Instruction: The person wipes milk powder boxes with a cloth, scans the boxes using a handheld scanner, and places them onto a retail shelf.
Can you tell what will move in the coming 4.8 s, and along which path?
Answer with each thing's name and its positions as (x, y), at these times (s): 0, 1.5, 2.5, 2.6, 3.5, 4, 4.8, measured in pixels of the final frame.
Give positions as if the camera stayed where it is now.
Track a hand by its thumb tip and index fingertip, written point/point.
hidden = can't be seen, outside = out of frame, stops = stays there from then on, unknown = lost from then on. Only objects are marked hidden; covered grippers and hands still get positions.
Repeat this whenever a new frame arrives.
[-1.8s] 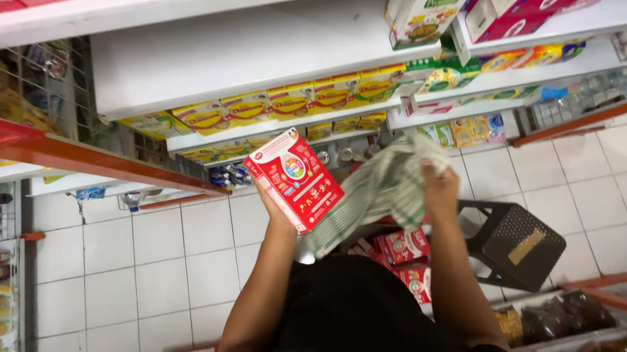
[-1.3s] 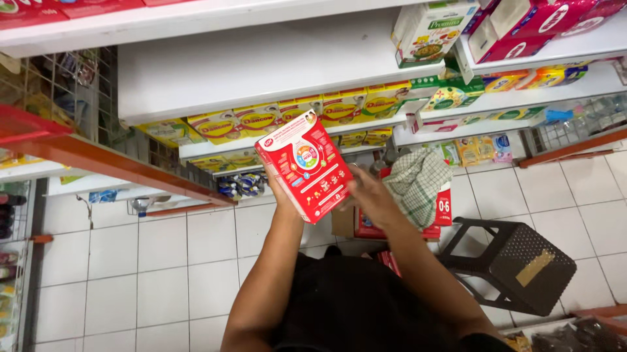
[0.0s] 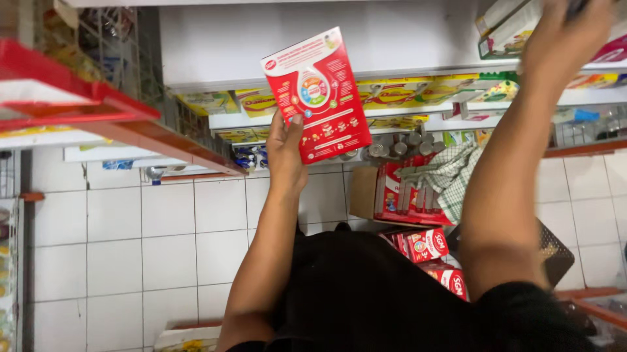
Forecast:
red SGM Eksplor 1+ milk box: (316, 96) (367, 158) (374, 153) (371, 152) (294, 129) (271, 127) outside
black handheld barcode scanner: (576, 8) (452, 193) (426, 231) (427, 229) outside outside outside
left hand: (297, 115)/(295, 98) (352, 170)/(361, 168) (360, 161)/(364, 156) (356, 161)/(361, 155) (282, 155)/(275, 132) (266, 113)/(311, 113) (272, 14)/outside
right hand: (557, 3)/outside (424, 211)/(430, 186) (420, 250)/(421, 227) (423, 250)/(423, 224) outside outside outside

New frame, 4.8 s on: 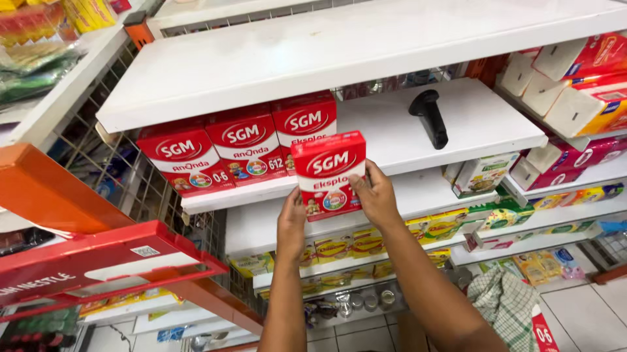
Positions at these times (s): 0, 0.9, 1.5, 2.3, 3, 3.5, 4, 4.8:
red SGM Eksplor 1+ milk box: (331, 176) (319, 145) (316, 139) (317, 137) hidden hidden hidden hidden
left hand: (297, 201)/(300, 186) (299, 179)/(286, 164) (295, 182)/(291, 171) (311, 186)/(301, 177) outside outside outside outside
right hand: (350, 177)/(351, 161) (328, 153)/(338, 133) (321, 155)/(336, 136) (323, 167)/(338, 134) outside outside outside outside

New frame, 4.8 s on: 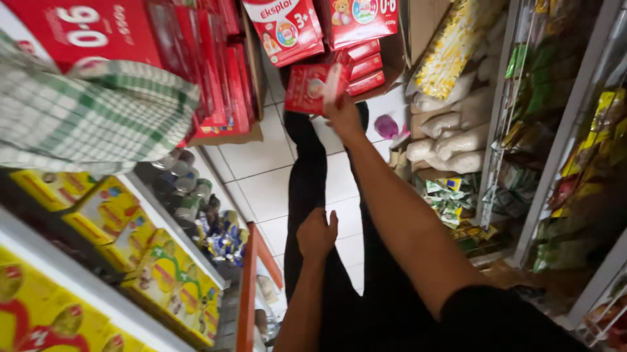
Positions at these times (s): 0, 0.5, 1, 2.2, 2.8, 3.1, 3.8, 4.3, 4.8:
green and white checked cloth: (88, 112) (88, 112) (88, 112) (40, 94) outside (344, 351) (388, 351) outside outside
red SGM Eksplor 1+ milk box: (316, 88) (381, 138) (377, 198) outside (182, 264) (265, 265) outside outside outside
left hand: (334, 209)/(324, 209) (332, 191)/(316, 182) (353, 232)/(355, 213) outside (186, 312)/(174, 267) (246, 316)/(241, 266) outside/(307, 347) outside outside
right hand: (327, 102)/(330, 95) (426, 133)/(422, 112) (432, 140)/(401, 120) (156, 135)/(134, 101) outside outside/(277, 330) outside/(341, 341) outside outside

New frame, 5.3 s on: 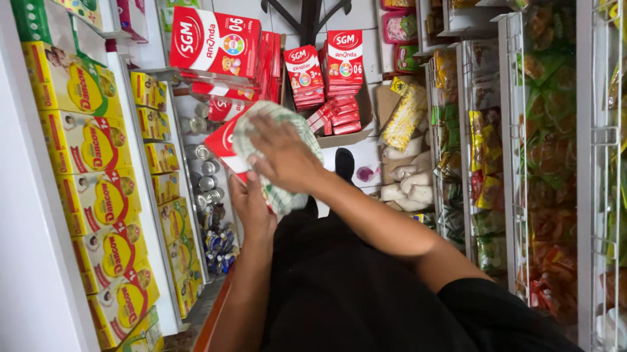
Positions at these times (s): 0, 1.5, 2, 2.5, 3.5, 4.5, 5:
green and white checked cloth: (277, 152) (318, 165) (295, 171) (250, 95) (227, 52) stops
red SGM Eksplor 1+ milk box: (237, 152) (272, 160) (215, 139) (170, 172) outside outside outside
left hand: (252, 172)/(246, 158) (250, 167)/(255, 161) (189, 157)/(201, 155) (136, 187)/(136, 180) outside (54, 285)/(37, 293) (153, 199)/(146, 202)
right hand: (255, 161)/(249, 131) (305, 131)/(281, 133) (281, 154)/(271, 149) (220, 48)/(213, 47) outside outside (149, 181)/(142, 178)

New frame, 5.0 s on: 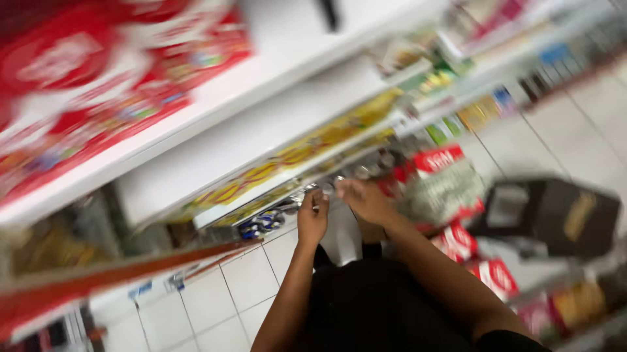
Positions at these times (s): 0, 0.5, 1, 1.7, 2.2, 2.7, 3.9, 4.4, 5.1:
green and white checked cloth: (443, 193) (443, 193) (443, 193) (443, 193) (443, 193) (443, 193) (443, 191) (454, 214) (431, 230)
red SGM Eksplor 1+ milk box: hidden hidden hidden (431, 287) (427, 290) (415, 291) (387, 240) (379, 206) (389, 241)
left hand: (326, 197)/(320, 191) (416, 263)/(414, 256) (409, 269)/(404, 265) (374, 316)/(371, 308) (375, 314)/(370, 307) (370, 318)/(366, 310) (380, 239)/(379, 235) (367, 202)/(365, 203) (386, 224)/(384, 227)
right hand: (342, 195)/(341, 187) (470, 321)/(466, 324) (399, 346)/(393, 349) (427, 278)/(432, 297) (422, 294)/(425, 306) (410, 292)/(415, 307) (456, 220)/(468, 216) (443, 231)/(440, 228) (456, 245)/(446, 230)

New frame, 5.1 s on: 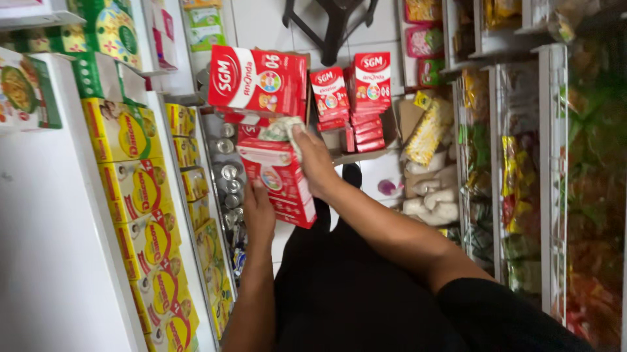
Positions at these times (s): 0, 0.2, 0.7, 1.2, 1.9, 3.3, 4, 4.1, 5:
green and white checked cloth: (284, 130) (264, 162) (287, 155) (295, 180) (313, 132) (275, 183) (285, 143) (290, 147) (225, 134)
red SGM Eksplor 1+ milk box: (277, 183) (257, 195) (244, 174) (237, 175) (288, 202) (214, 205) (265, 185) (257, 168) (121, 167)
left hand: (257, 182)/(262, 180) (244, 170)/(259, 162) (208, 198)/(238, 166) (207, 199)/(232, 163) (276, 212)/(279, 175) (207, 200)/(214, 168) (252, 159)/(249, 138) (242, 153)/(234, 133) (124, 197)/(123, 175)
right hand: (295, 131)/(279, 129) (263, 169)/(257, 156) (251, 203)/(254, 170) (257, 250)/(247, 220) (279, 175)/(279, 147) (255, 231)/(242, 216) (272, 171)/(273, 168) (281, 164)/(279, 163) (248, 201)/(197, 186)

